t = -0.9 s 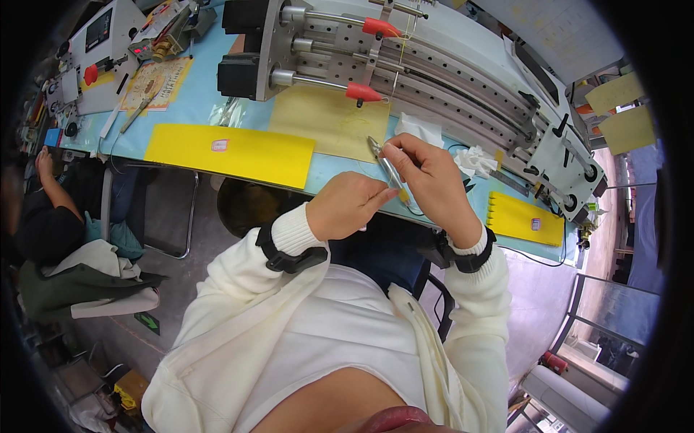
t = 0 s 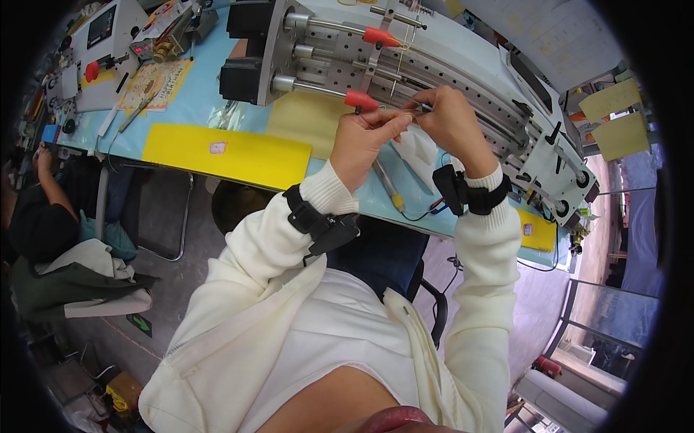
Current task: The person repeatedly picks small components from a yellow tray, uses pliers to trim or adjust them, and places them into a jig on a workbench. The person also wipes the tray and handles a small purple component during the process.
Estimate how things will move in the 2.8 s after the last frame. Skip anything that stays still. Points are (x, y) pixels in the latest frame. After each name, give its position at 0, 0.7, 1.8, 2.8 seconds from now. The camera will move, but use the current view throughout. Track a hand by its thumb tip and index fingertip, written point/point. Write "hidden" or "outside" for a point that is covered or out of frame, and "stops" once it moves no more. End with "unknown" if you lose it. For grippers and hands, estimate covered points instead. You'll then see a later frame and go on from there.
small dark metal snips: (421, 107) (469, 196) (379, 255) (396, 250)
left hand: (403, 122)/(404, 109) (359, 96)/(350, 97) (242, 177)/(243, 202) (193, 198)/(194, 183)
right hand: (411, 101)/(414, 91) (437, 175)/(439, 166) (366, 255)/(363, 247) (370, 243)/(369, 239)

